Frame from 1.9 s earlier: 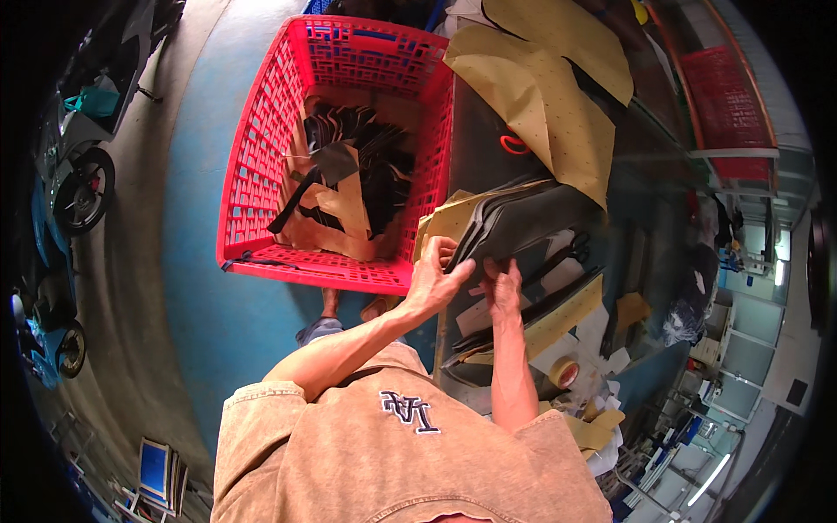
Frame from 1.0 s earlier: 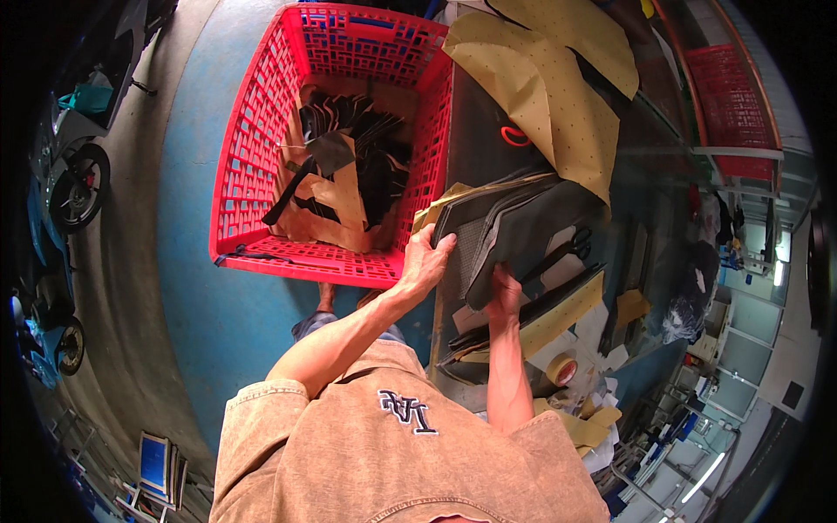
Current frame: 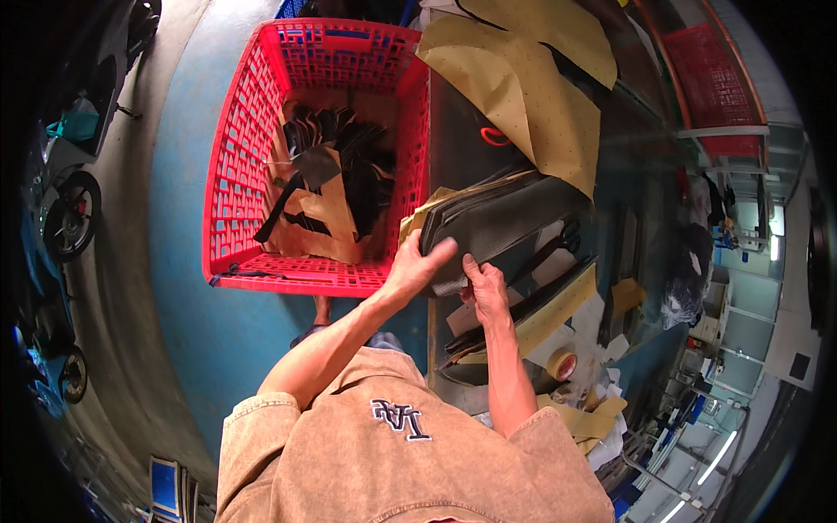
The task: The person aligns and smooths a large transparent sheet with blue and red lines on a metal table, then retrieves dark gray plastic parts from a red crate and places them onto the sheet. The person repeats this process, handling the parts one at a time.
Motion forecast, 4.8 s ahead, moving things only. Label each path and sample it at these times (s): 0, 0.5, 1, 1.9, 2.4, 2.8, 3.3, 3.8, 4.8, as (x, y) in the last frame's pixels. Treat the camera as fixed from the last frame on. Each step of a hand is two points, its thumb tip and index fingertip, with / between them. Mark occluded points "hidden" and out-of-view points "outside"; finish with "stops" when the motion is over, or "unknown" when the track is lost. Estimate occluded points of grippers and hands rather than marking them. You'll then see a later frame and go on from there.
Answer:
stack of dark gray fabric pieces: (504, 222) (521, 228) (477, 266) (463, 228) (498, 273) (441, 398) (357, 494) outside outside
left hand: (444, 238)/(438, 234) (457, 282)/(463, 236) (420, 312)/(419, 284) (374, 261)/(372, 249) (356, 268)/(364, 247) (436, 388)/(457, 363) (364, 510)/(367, 506) outside outside
right hand: (467, 252)/(468, 275) (502, 262)/(479, 261) (531, 246)/(516, 234) (533, 202)/(525, 196) (562, 288)/(570, 275) (455, 451)/(473, 451) (333, 477)/(379, 484) outside outside

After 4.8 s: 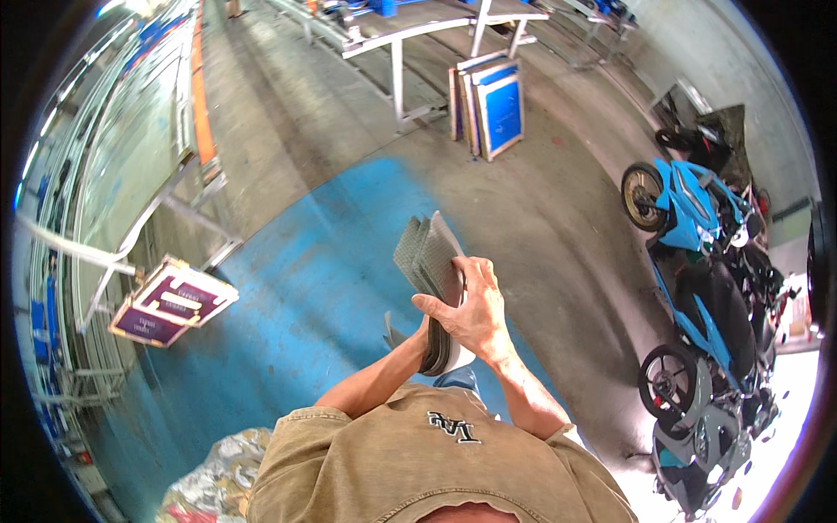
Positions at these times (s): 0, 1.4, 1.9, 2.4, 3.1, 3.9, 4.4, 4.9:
stack of dark gray fabric pieces: (434, 281) (568, 118) (623, 135) (659, 194) (603, 328) (480, 488) outside outside
left hand: (448, 286)/(474, 288) (563, 131)/(558, 140) (621, 136)/(615, 133) (650, 178)/(653, 171) (633, 331)/(630, 332) (509, 501)/(526, 508) outside outside
right hand: (419, 302)/(458, 258) (578, 111)/(586, 115) (628, 143)/(624, 140) (656, 205)/(647, 202) (596, 350)/(601, 329) (467, 501)/(469, 488) outside outside

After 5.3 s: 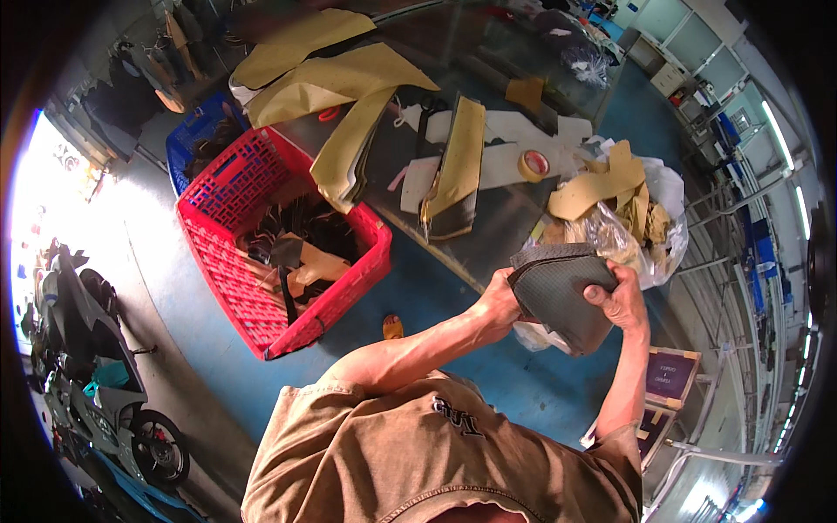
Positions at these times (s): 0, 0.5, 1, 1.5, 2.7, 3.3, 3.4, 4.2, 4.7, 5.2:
stack of dark gray fabric pieces: (562, 294) (452, 183) (460, 202) (459, 198) (448, 203) (436, 196) (440, 189) (466, 191) (459, 197) (371, 128)
left hand: (550, 281)/(555, 273) (413, 180)/(413, 178) (371, 213)/(377, 210) (448, 198)/(450, 202) (382, 219)/(381, 224) (385, 212)/(388, 218) (359, 208)/(359, 213) (420, 196)/(410, 191) (428, 178)/(419, 171) (324, 181)/(326, 177)
right hand: (584, 293)/(593, 282) (429, 169)/(437, 150) (407, 188)/(415, 180) (376, 193)/(382, 171) (408, 195)/(405, 177) (421, 180)/(421, 177) (426, 179)/(424, 175) (439, 190)/(427, 181) (500, 216)/(483, 198) (399, 100)/(390, 90)

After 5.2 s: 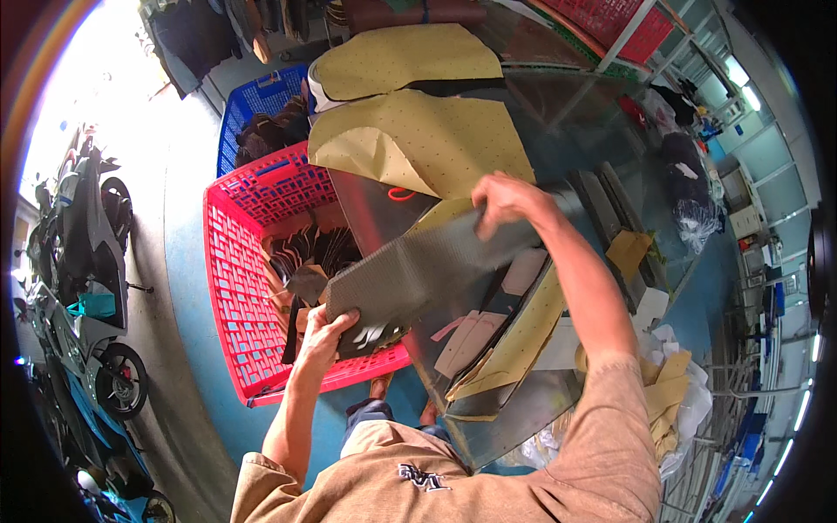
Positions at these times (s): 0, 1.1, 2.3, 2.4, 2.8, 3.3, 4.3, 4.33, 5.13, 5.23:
left hand: (357, 316)/(361, 306) (471, 433)/(477, 419) (519, 522)/(515, 519) outside unknown
right hand: (488, 233)/(483, 207) (438, 467)/(438, 469) outside outside outside outside outside outside unknown

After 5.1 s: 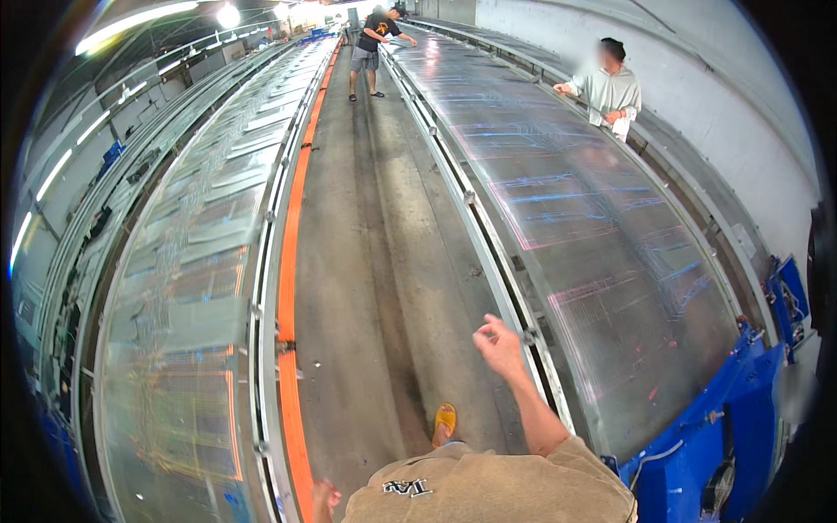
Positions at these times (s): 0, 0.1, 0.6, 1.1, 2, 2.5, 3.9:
left hand: (333, 476)/(337, 480) (338, 481)/(341, 484) (329, 373)/(329, 378) (312, 300)/(314, 308) (339, 268)/(337, 274) (319, 180)/(320, 183) (355, 155)/(353, 160)
right hand: (483, 338)/(487, 333) (489, 296)/(492, 295) (505, 221)/(508, 228) (504, 208)/(509, 213) (449, 121)/(455, 123) (446, 113)/(450, 114) (409, 114)/(412, 117)

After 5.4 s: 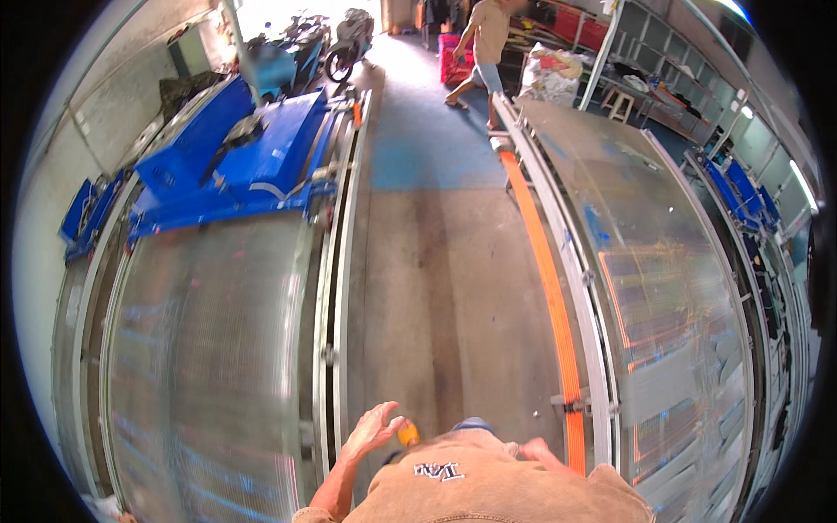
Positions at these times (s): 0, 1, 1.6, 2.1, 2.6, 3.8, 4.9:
long yellow paper pattern strip: hidden (505, 36) (505, 36) (505, 36) (505, 36) (510, 37) (565, 54)
left hand: (406, 420)/(398, 405) (429, 161)/(424, 162) (388, 154)/(385, 158) (406, 113)/(403, 115) (435, 76)/(434, 80) (490, 43)/(489, 46) (492, 46)/(490, 47)
right hand: (523, 455)/(530, 453) (460, 182)/(462, 188) (452, 102)/(451, 107) (491, 128)/(491, 130) (487, 101)/(487, 100) (502, 48)/(503, 46) (559, 63)/(561, 63)

